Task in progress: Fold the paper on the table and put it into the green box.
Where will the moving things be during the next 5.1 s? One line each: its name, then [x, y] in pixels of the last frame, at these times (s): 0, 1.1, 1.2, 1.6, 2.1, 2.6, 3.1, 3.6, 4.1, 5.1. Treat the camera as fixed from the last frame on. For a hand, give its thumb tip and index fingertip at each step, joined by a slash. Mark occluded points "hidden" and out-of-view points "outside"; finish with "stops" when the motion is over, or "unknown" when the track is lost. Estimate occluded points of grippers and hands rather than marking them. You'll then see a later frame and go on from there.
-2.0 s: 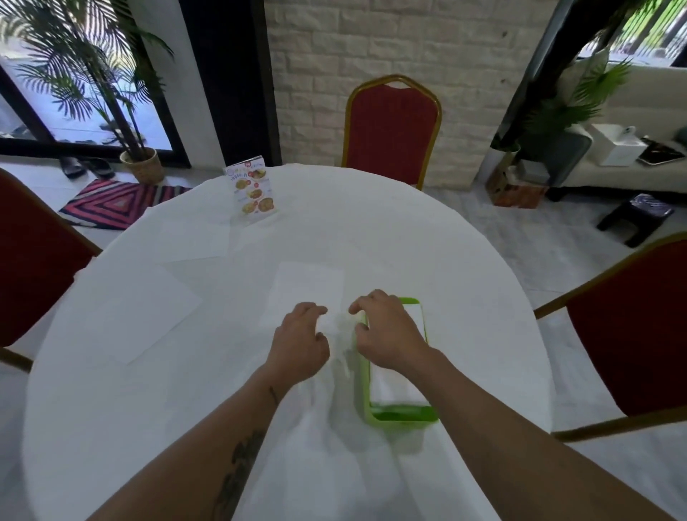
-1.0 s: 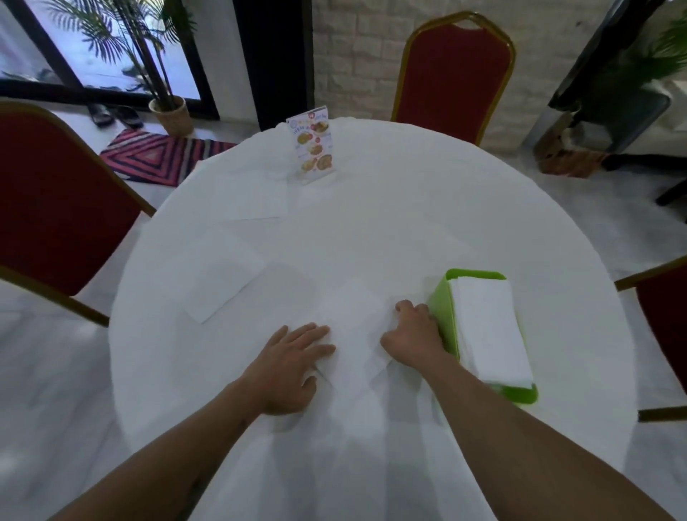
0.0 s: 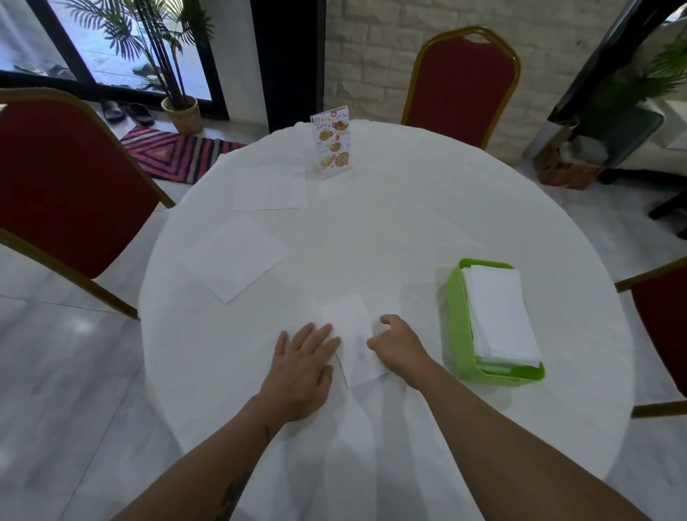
white paper napkin: [352, 341] [494, 309] [497, 310] stops
white paper napkin: [234, 257] [234, 257] [234, 257] [234, 257] [234, 257] [234, 257] [234, 257] [234, 257] [262, 266] [303, 334]
left hand: [329, 364]/[336, 334] [469, 333]/[471, 310] [476, 334]/[477, 308] [486, 339]/[477, 304] [467, 326]/[465, 296] [283, 290]/[289, 274] [244, 300]/[243, 265] [295, 332]/[305, 298] [260, 306]/[247, 271] [248, 345]/[253, 311]
right hand: [372, 341]/[380, 318] [524, 319]/[524, 293] [528, 321]/[526, 293] [512, 337]/[500, 309] [504, 310]/[489, 281] [356, 284]/[356, 261] [303, 299]/[312, 278] [363, 323]/[376, 301] [330, 316]/[340, 291] [305, 331]/[313, 319]

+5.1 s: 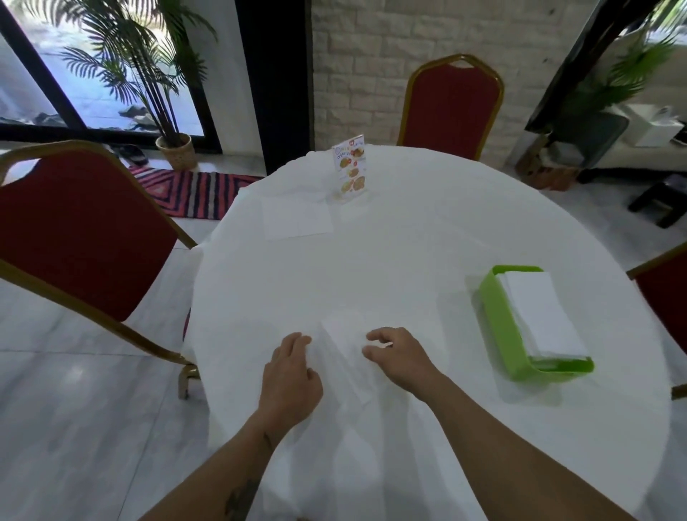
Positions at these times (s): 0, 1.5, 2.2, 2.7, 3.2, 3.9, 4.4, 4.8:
white paper napkin: [360, 352] [537, 313] [540, 320] stops
white paper napkin: [297, 215] [297, 215] [297, 215] [297, 215] [297, 215] [310, 235] [325, 273] [323, 288]
left hand: [308, 369]/[306, 336] [525, 337]/[521, 306] [390, 273]/[404, 259] [293, 249]/[289, 225] [324, 296]/[323, 267] [299, 253]/[290, 227] [314, 286]/[308, 261] [284, 297]/[286, 270]
right hand: [364, 349]/[366, 337] [564, 311]/[559, 300] [457, 267]/[450, 248] [345, 267]/[347, 251] [372, 284]/[383, 273] [350, 253]/[361, 246] [343, 265]/[343, 258] [336, 288]/[341, 280]

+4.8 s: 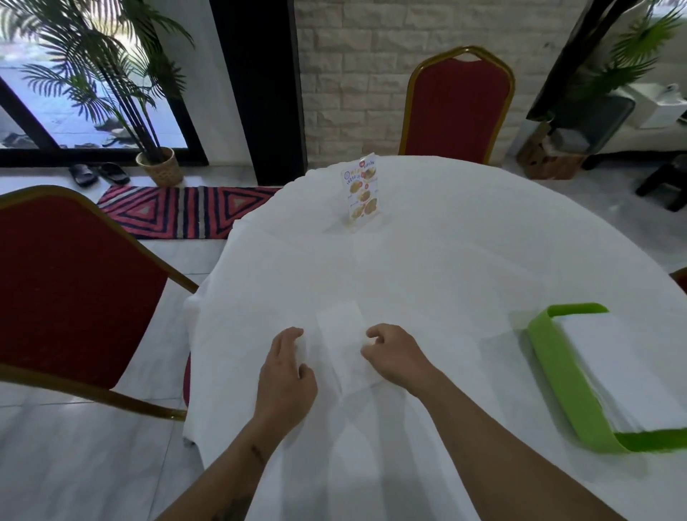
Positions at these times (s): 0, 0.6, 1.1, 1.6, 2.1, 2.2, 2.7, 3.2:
white paper napkin: [347, 347] [348, 365] [377, 388] [385, 413] [562, 350] [604, 351] [634, 373] [628, 371]
left hand: [302, 365]/[302, 331] [314, 401]/[337, 362] [352, 411]/[365, 372] [352, 420]/[367, 382] [498, 359]/[500, 324] [539, 368]/[536, 331] [615, 403]/[602, 356] [614, 416]/[607, 369]
right hand: [364, 351]/[367, 334] [371, 363]/[367, 362] [410, 392]/[414, 389] [402, 391]/[402, 400] [581, 339]/[578, 332] [627, 341]/[626, 333] [653, 362]/[643, 335] [647, 380]/[627, 353]

